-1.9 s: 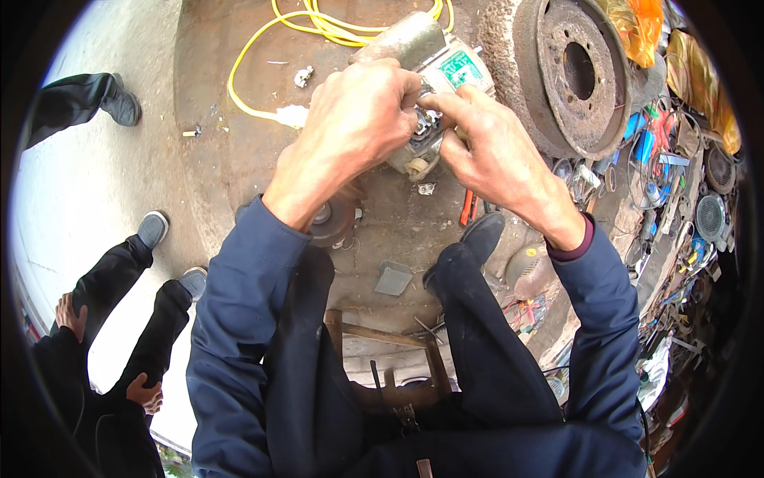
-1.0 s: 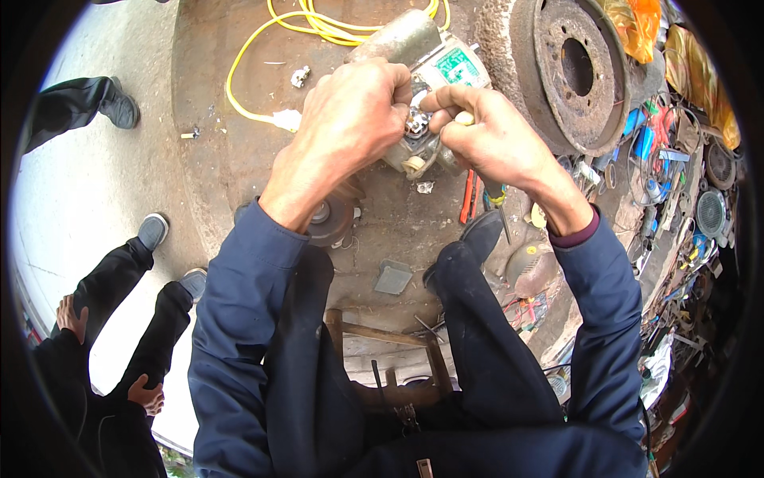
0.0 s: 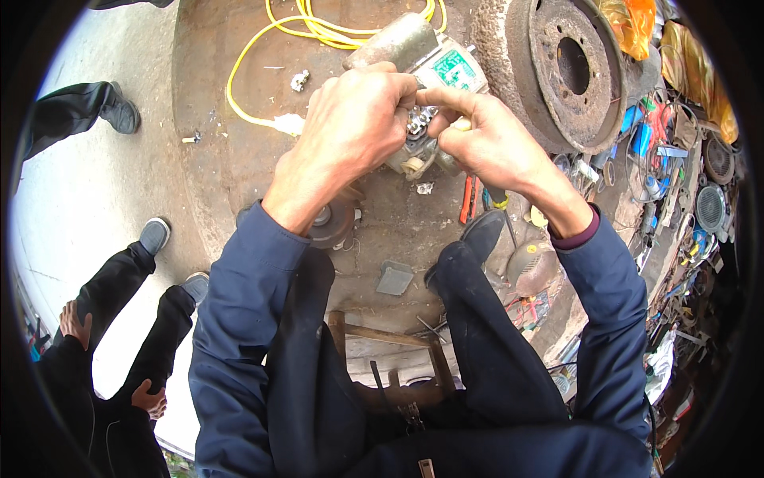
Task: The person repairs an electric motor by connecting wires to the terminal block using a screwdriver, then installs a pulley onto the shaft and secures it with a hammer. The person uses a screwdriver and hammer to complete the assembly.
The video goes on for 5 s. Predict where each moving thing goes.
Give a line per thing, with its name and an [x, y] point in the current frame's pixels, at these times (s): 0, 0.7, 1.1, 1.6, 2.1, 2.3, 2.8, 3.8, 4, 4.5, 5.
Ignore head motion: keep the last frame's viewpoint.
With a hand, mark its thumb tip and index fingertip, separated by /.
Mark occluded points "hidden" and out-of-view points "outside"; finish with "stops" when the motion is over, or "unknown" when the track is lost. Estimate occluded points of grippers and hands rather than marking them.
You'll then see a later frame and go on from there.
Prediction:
screwdriver with dark green and yellow handle: [495, 192] [479, 200] [480, 195] [475, 201] [434, 231] [431, 233] [443, 224] [449, 214] stops
right hand: [447, 140]/[419, 103] [449, 138]/[426, 104] [446, 141]/[421, 106] [444, 136]/[420, 105] [438, 155]/[417, 111] [444, 150]/[417, 107] [437, 158]/[424, 113] stops

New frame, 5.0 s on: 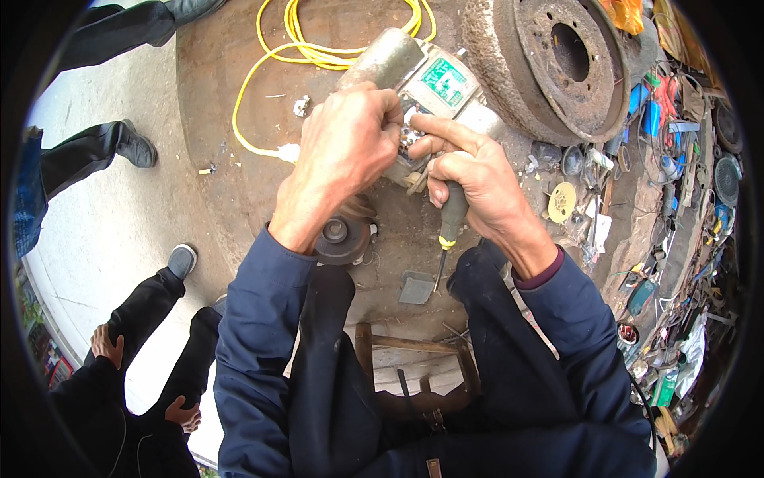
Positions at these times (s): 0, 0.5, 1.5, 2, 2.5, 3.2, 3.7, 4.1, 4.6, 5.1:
screwdriver with dark green and yellow handle: [451, 221] [451, 221] [462, 239] [476, 236] [492, 233] [589, 174] [532, 95] [510, 94] [502, 97] [496, 98]
left hand: [389, 126]/[388, 118] [389, 122]/[390, 121] [401, 125]/[383, 126] [396, 124]/[383, 120] [385, 127]/[376, 123] [389, 134]/[381, 128] [394, 137]/[393, 134] stops
right hand: [435, 166]/[415, 125] [434, 167]/[414, 126] [449, 184]/[427, 158] [462, 169]/[439, 149] [487, 170]/[459, 144] [636, 118]/[627, 77] [567, 36]/outside [547, 34]/outside [545, 39]/[538, 5] [546, 41]/[542, 10]

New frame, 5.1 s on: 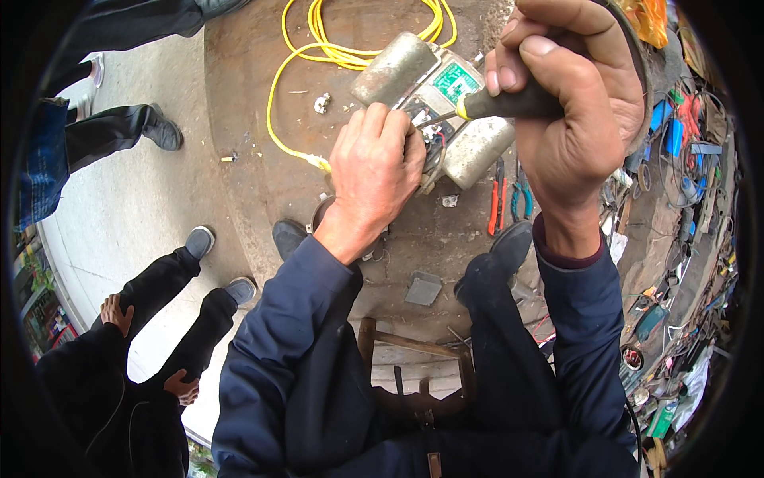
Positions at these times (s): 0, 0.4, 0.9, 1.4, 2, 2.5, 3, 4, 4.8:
screwdriver with dark green and yellow handle: [489, 105] [456, 119] [468, 147] [473, 134] [475, 131] [475, 158] [487, 152] [479, 129] [576, 169]
coiled yellow power cable: [332, 49] [332, 49] [332, 49] [332, 49] [332, 49] [332, 49] [332, 49] [332, 49] [335, 25]
left hand: [409, 133]/[403, 135] [412, 135]/[405, 136] [414, 132]/[408, 132] [413, 132]/[407, 132] [410, 135]/[408, 134] [408, 138]/[407, 135] [404, 139]/[404, 134] [401, 141]/[404, 138] [407, 128]/[400, 114]
right hand: [541, 47]/[537, 15] [473, 106]/[493, 78] [490, 153]/[498, 97] [494, 139]/[491, 70] [498, 128]/[489, 57] [461, 118]/[470, 59] [482, 130]/[445, 60] [469, 126]/[476, 67] [571, 163]/[585, 147]

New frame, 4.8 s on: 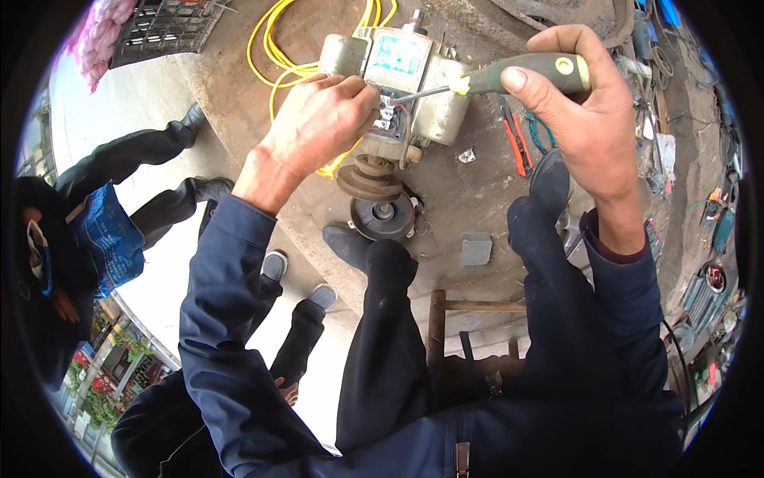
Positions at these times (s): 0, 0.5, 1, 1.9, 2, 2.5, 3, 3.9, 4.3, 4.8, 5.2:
screwdriver with dark green and yellow handle: [501, 79] [518, 75] [557, 111] [574, 134] stops
electric motor with green label: [393, 86] [393, 86] [393, 86] [386, 85] [387, 83] [352, 106] [348, 121] stops
round metal motor end cover: [383, 215] [383, 215] [383, 215] [383, 215] [383, 215] [383, 215] [386, 214] [432, 213] [444, 200] [441, 212] [448, 218]
thin metal ring washer: hidden hidden hidden hidden hidden [399, 43] [399, 43] [399, 43] [397, 45] [448, 57] [458, 110]
coiled yellow power cable: [286, 54] [301, 44] [316, 33] stops
left hand: [373, 112]/[359, 104] [365, 109]/[357, 102] [333, 205]/[342, 212] [335, 168]/[373, 152] [333, 166]/[373, 151] [259, 139]/[291, 129] [358, 210]/[347, 199] [395, 212]/[387, 200] [416, 217]/[403, 206] [427, 218]/[415, 205] [434, 222]/[423, 204]
right hand: [509, 74]/[528, 49] [540, 65]/[549, 49] [570, 103]/[559, 100] [457, 47]/[449, 52] [454, 45]/[446, 51] [423, 117]/[428, 105] [412, 173]/[416, 135] [469, 86]/[468, 88] [412, 49]/[402, 42] [457, 62]/[460, 59] [490, 156]/[487, 153]

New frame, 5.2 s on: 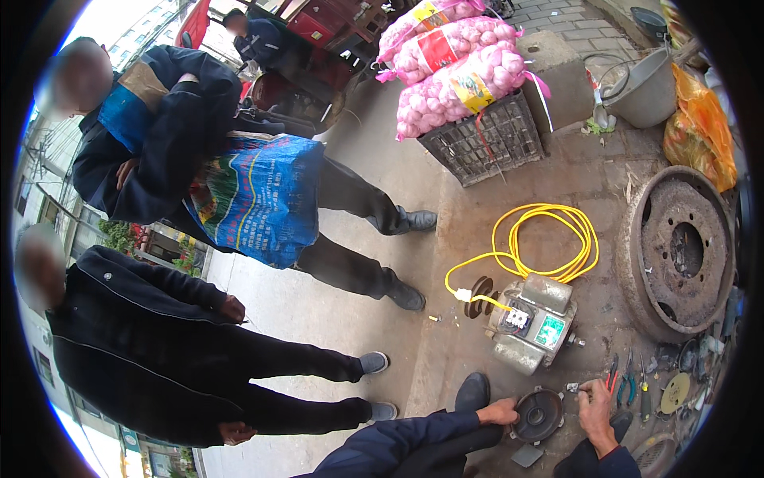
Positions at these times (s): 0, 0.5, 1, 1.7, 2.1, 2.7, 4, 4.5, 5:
round metal motor end cover: [537, 415] [551, 408] [553, 409] [581, 381] [587, 347] [575, 343] [590, 344] [577, 346] [575, 345]
thin metal ring washer: [588, 351] [559, 407] [557, 409] hidden hidden hidden hidden hidden hidden
left hand: [516, 418]/[518, 403] [530, 414]/[531, 411] [532, 415]/[535, 409] [556, 394]/[559, 396] [569, 368]/[576, 369] [562, 368]/[574, 369] [568, 371]/[573, 371] [560, 373]/[560, 373] [558, 374]/[560, 374]
right hand: [585, 391]/[585, 388] [568, 415]/[568, 411] [561, 418]/[560, 414] [608, 373]/[596, 366] [612, 336]/[590, 334] [594, 336]/[578, 332] [606, 333]/[584, 331] [596, 328]/[578, 327] [588, 330]/[573, 331]

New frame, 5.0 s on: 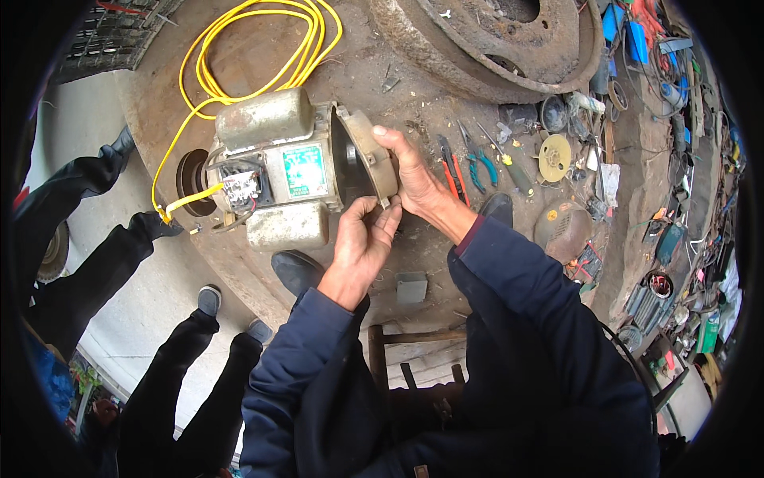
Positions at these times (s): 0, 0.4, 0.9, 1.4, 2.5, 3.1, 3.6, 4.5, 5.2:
electric motor with green label: [277, 174] [277, 174] [277, 174] [277, 174] [268, 168] [268, 173] [262, 168] stops
round metal motor end cover: [369, 155] [385, 149] [373, 152] [365, 156] [354, 159] [360, 159] [358, 158] [356, 157] [347, 160]
metal-headed hammer: hidden hidden hidden hidden hidden [513, 268] [499, 261] [399, 182] [390, 175]
left hand: [373, 199]/[376, 198] [378, 194]/[382, 197] [364, 200]/[371, 199] [365, 255]/[365, 236] [352, 201]/[359, 119] [333, 193]/[354, 117] [331, 193]/[352, 116] [337, 199]/[354, 118] [329, 200]/[349, 115]
right hand: [377, 129]/[356, 138] [402, 116]/[374, 128] [399, 122]/[362, 128] [376, 134]/[359, 133] [375, 138]/[352, 136] [496, 175]/[496, 182] [479, 286]/[493, 282] [370, 207]/[378, 216] [364, 191]/[365, 204]

